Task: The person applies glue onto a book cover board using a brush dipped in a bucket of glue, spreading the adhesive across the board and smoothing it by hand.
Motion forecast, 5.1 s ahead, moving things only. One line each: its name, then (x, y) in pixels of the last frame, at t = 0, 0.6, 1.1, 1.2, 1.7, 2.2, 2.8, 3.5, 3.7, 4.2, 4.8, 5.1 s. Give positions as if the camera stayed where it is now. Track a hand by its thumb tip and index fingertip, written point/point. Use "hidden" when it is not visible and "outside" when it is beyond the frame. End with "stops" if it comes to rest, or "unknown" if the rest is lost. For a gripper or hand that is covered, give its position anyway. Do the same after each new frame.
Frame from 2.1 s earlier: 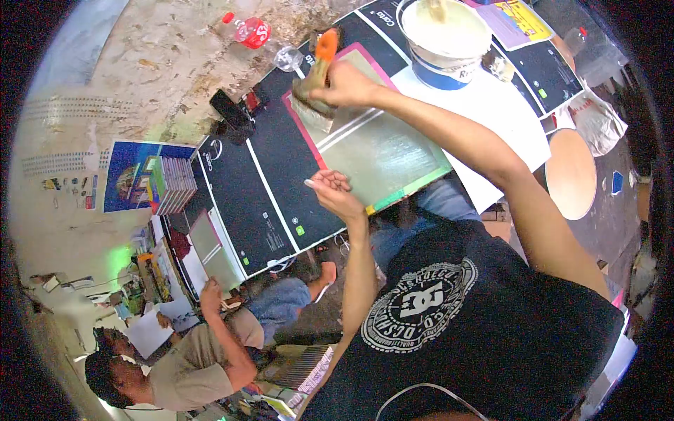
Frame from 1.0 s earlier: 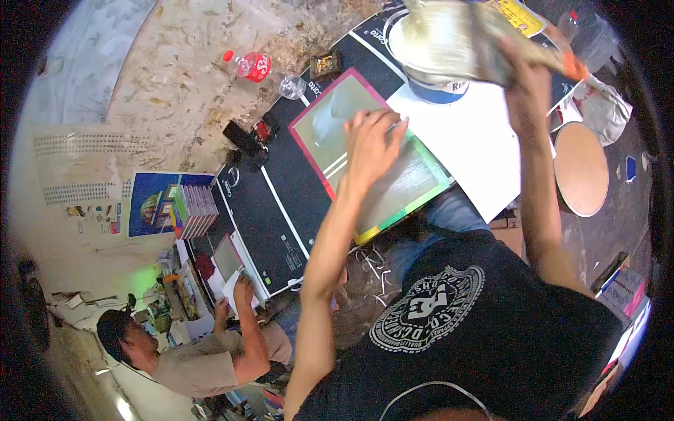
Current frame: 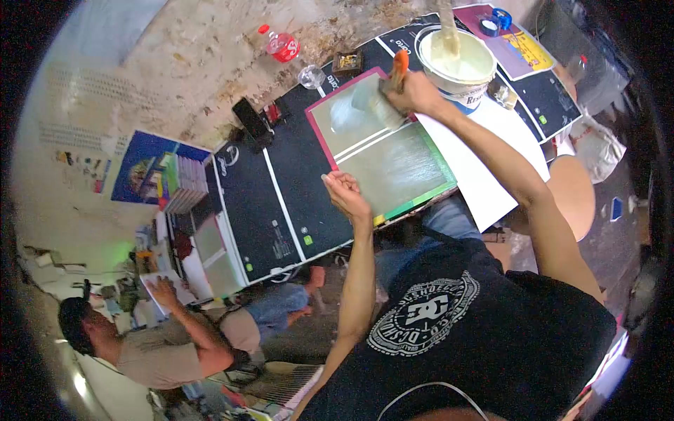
wide glue brush with orange-tipped handle: (390, 93) (446, 93) (473, 133) (485, 130) (467, 144) (373, 70) (320, 67) (288, 76) (327, 78) (357, 38) (320, 134) (304, 133)
left hand: (323, 178)/(343, 175) (326, 175)/(344, 175) (327, 175)/(346, 174) (326, 175)/(346, 173) (325, 176)/(347, 174) (327, 174)/(349, 171) (335, 176)/(352, 175) (332, 173)/(352, 173) (330, 172)/(353, 172) (310, 186)/(328, 176) (329, 72)/(332, 100) (331, 69)/(334, 94)
right hand: (387, 95)/(395, 85) (431, 96)/(443, 93) (459, 132)/(463, 109) (467, 127)/(475, 103) (457, 145)/(458, 129) (375, 76)/(370, 67) (331, 73)/(320, 70) (297, 86)/(288, 81) (326, 81)/(316, 78) (358, 49)/(355, 39) (322, 145)/(305, 137) (310, 143)/(290, 134)

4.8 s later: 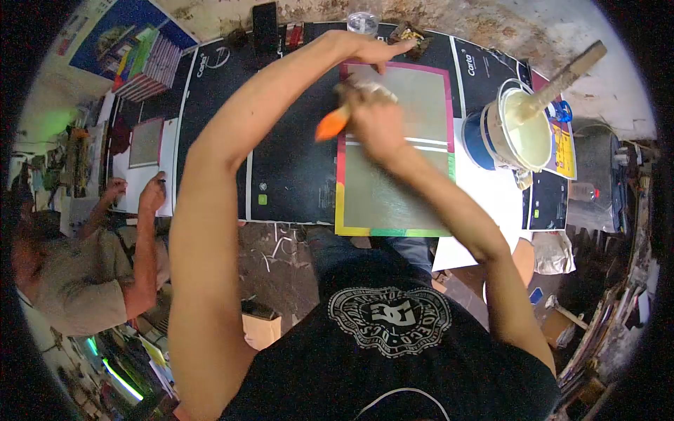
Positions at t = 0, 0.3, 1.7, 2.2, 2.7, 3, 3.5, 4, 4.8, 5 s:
wide glue brush with orange-tipped handle: (356, 106) (347, 100) (376, 202) (375, 223) (368, 254) (358, 269) (352, 260) (415, 255) (481, 253) (456, 202)
left hand: (414, 48)/(383, 71) (418, 46)/(388, 65) (418, 62)/(384, 71) (416, 60)/(380, 70) (419, 57)/(386, 56) (417, 57)/(382, 66) (420, 56)/(387, 53) (420, 60)/(388, 55) (420, 59)/(380, 54) (418, 65)/(382, 54)
right hand: (350, 119)/(337, 98) (346, 115)/(329, 89) (377, 215)/(363, 193) (378, 231)/(367, 211) (372, 254)/(361, 240) (371, 271)/(356, 256) (360, 267)/(348, 251) (424, 262)/(403, 251) (479, 260)/(463, 247) (466, 214)/(448, 206)

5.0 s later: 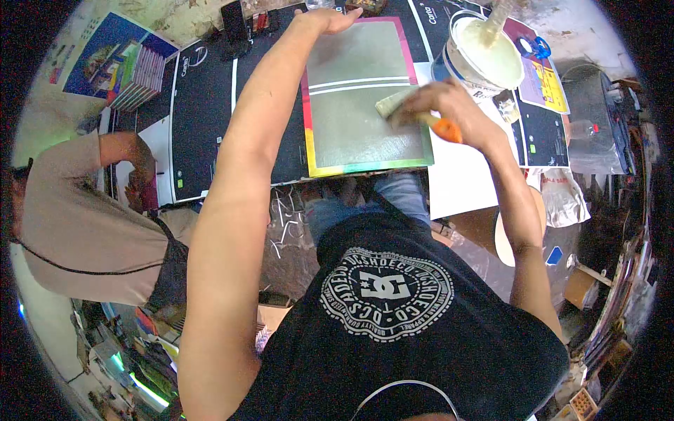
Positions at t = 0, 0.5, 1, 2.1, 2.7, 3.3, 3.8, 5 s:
wide glue brush with orange-tipped handle: (415, 113) (518, 139) (410, 161) (458, 67) (508, 167) (399, 34) (419, 53) outside
left hand: (363, 14)/(335, 16) (327, 55)/(317, 50) (319, 173)/(315, 160) (342, 155)/(318, 122) (343, 154)/(321, 121) (375, 151)/(357, 135) stops
right hand: (429, 123)/(408, 119) (508, 147)/(516, 129) (413, 163)/(415, 130) (444, 61)/(454, 47) (501, 160)/(516, 141) (400, 37)/(402, 26) (414, 45)/(425, 44) (359, 3)/outside

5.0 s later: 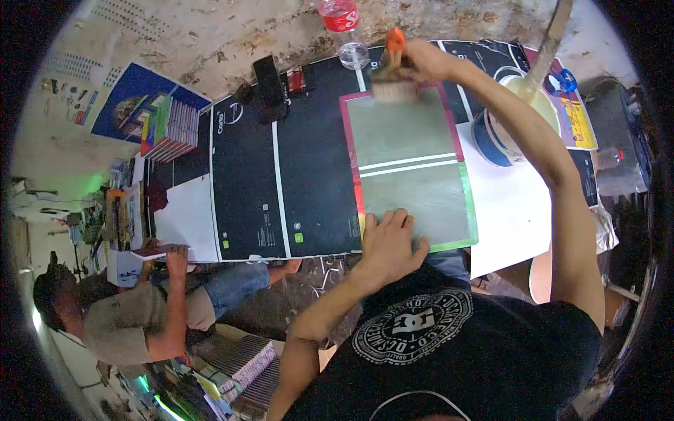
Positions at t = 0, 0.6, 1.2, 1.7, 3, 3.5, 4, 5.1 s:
wide glue brush with orange-tipped handle: (395, 69) (350, 91) (383, 171) (319, 245) (454, 161) (458, 224) (548, 223) (419, 105)
left hand: (422, 242)/(410, 225) (421, 241)/(410, 222) (344, 80)/(356, 94) (385, 79)/(377, 102) (389, 246)/(368, 211) (390, 245)/(372, 212) (353, 174)/(343, 167) (353, 161)/(350, 163)
right hand: (404, 74)/(396, 68) (351, 89)/(343, 81) (405, 168)/(393, 163) (338, 242)/(322, 230) (451, 158)/(460, 157) (468, 233)/(453, 231) (542, 235)/(549, 229) (416, 111)/(420, 103)

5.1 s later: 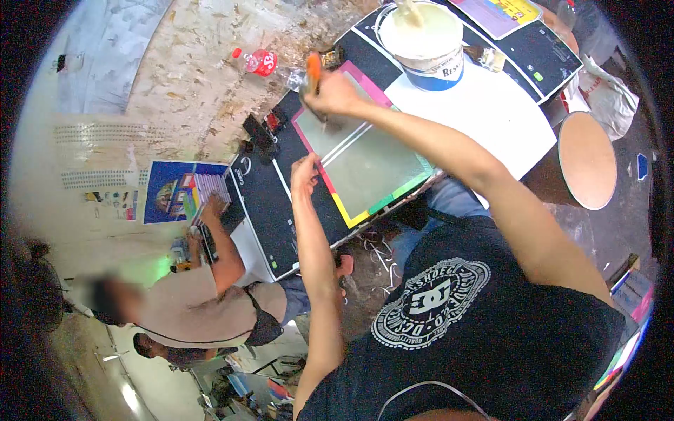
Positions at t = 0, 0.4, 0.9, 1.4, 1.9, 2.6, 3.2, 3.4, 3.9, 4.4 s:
wide glue brush with orange-tipped handle: (315, 93) (348, 58) (435, 119) (454, 151) (596, 154) outside (419, 32) (417, 9) outside outside
grey book cover board with pink, green and yellow edges: (360, 142) (360, 143) (358, 146) (354, 143) (301, 199) (243, 257) stops
left hand: (316, 156)/(318, 158) (316, 157)/(318, 160) (313, 157)/(316, 162) (313, 159)/(317, 164) (271, 212)/(274, 213) (310, 286)/(307, 283) (281, 221)/(283, 213) (247, 239)/(254, 231) (263, 273)/(264, 264) (347, 275)/(349, 268)
right hand: (311, 98)/(319, 90) (339, 61)/(346, 55) (427, 117)/(441, 118) (452, 150)/(466, 151) (586, 141)/(587, 139) outside (412, 31)/(415, 22) (404, 1)/(413, 2) outside outside

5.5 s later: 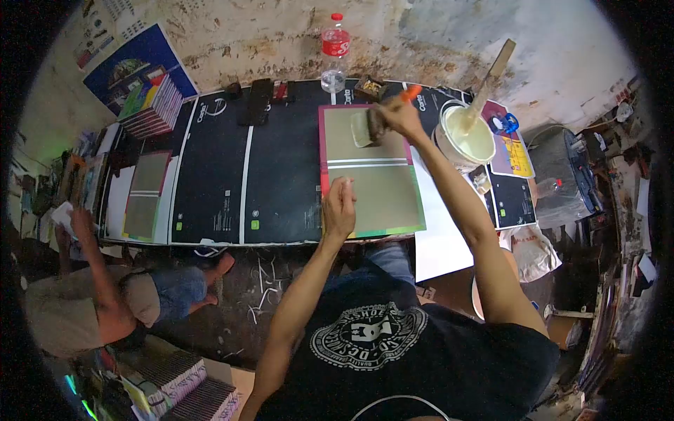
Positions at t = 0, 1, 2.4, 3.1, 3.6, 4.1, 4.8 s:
wide glue brush with orange-tipped handle: (381, 118) (410, 145) (458, 212) (424, 142) (392, 158) (437, 182) (520, 168)
left hand: (346, 182)/(351, 181) (335, 177)/(347, 188) (304, 185)/(328, 190) (336, 181)/(333, 180) (339, 192)/(327, 177) stops
right hand: (380, 106)/(389, 108) (405, 143)/(410, 136) (460, 217)/(451, 214) (404, 141)/(414, 143) (391, 153)/(396, 155) (437, 177)/(442, 172) (512, 165)/(513, 153)

